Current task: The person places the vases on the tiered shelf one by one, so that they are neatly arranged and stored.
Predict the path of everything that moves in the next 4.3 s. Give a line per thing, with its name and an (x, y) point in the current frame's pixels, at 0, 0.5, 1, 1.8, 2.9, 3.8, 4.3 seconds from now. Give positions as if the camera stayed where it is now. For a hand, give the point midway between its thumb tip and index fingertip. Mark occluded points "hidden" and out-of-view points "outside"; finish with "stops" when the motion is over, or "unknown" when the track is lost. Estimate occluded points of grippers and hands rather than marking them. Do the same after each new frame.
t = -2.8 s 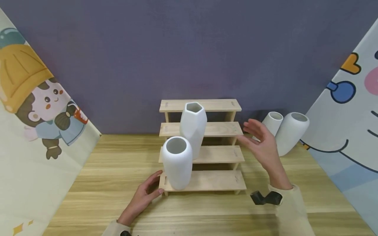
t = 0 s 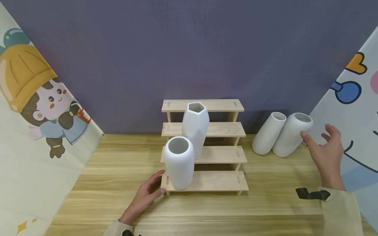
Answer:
right hand: (321, 128) (322, 125) (320, 123) (314, 121) (306, 119) stops

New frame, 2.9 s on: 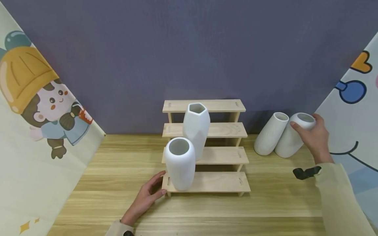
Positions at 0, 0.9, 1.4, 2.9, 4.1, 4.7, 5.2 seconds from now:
large rounded white vase: (294, 136) (294, 136) (294, 136) (310, 145) (317, 154) (318, 158) (316, 162)
right hand: (309, 119) (307, 118) (308, 119) (326, 127) (335, 137) (338, 140) (332, 144)

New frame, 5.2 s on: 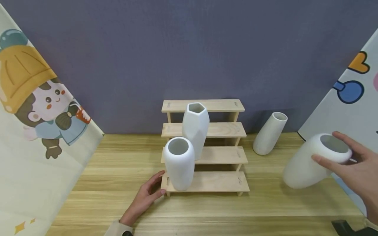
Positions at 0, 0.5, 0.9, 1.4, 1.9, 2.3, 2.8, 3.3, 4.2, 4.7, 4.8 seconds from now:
large rounded white vase: (315, 162) (308, 165) (301, 167) (290, 167) (278, 163) (271, 157) (263, 146) (256, 137) (243, 122) (236, 113) (234, 113)
right hand: (331, 143) (324, 146) (316, 150) (303, 152) (289, 149) (280, 141) (272, 129) (262, 118) (248, 98) (239, 88) (238, 86)

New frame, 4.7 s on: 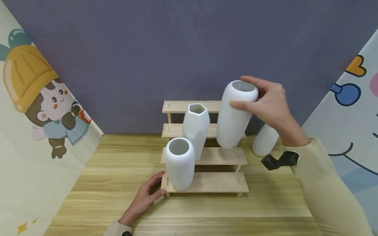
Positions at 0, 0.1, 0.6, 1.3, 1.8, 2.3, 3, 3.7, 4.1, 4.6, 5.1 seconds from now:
large rounded white vase: (236, 114) (234, 113) (227, 107) (216, 104) (212, 104) stops
right hand: (239, 89) (238, 88) (229, 81) (216, 80) (212, 79) (211, 79) (211, 80) (220, 76) (240, 71) (262, 78) (279, 87)

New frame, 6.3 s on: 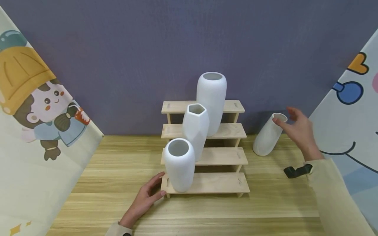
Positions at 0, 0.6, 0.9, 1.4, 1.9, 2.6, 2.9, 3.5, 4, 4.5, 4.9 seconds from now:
right hand: (285, 111) (283, 117) (282, 118) (280, 118) (279, 119) (279, 120) (281, 119) (282, 119) (284, 120) stops

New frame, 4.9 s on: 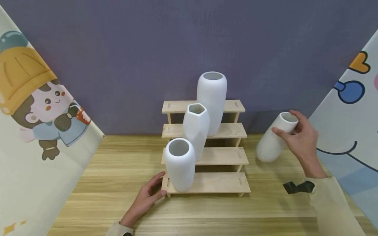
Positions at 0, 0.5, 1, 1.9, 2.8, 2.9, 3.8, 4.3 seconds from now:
slim tapered white vase: (276, 137) (277, 137) (277, 136) (274, 136) (269, 128) (269, 127) (266, 116) (269, 111)
right hand: (286, 120) (287, 120) (286, 119) (283, 117) (278, 106) (278, 105) (276, 92) (278, 86)

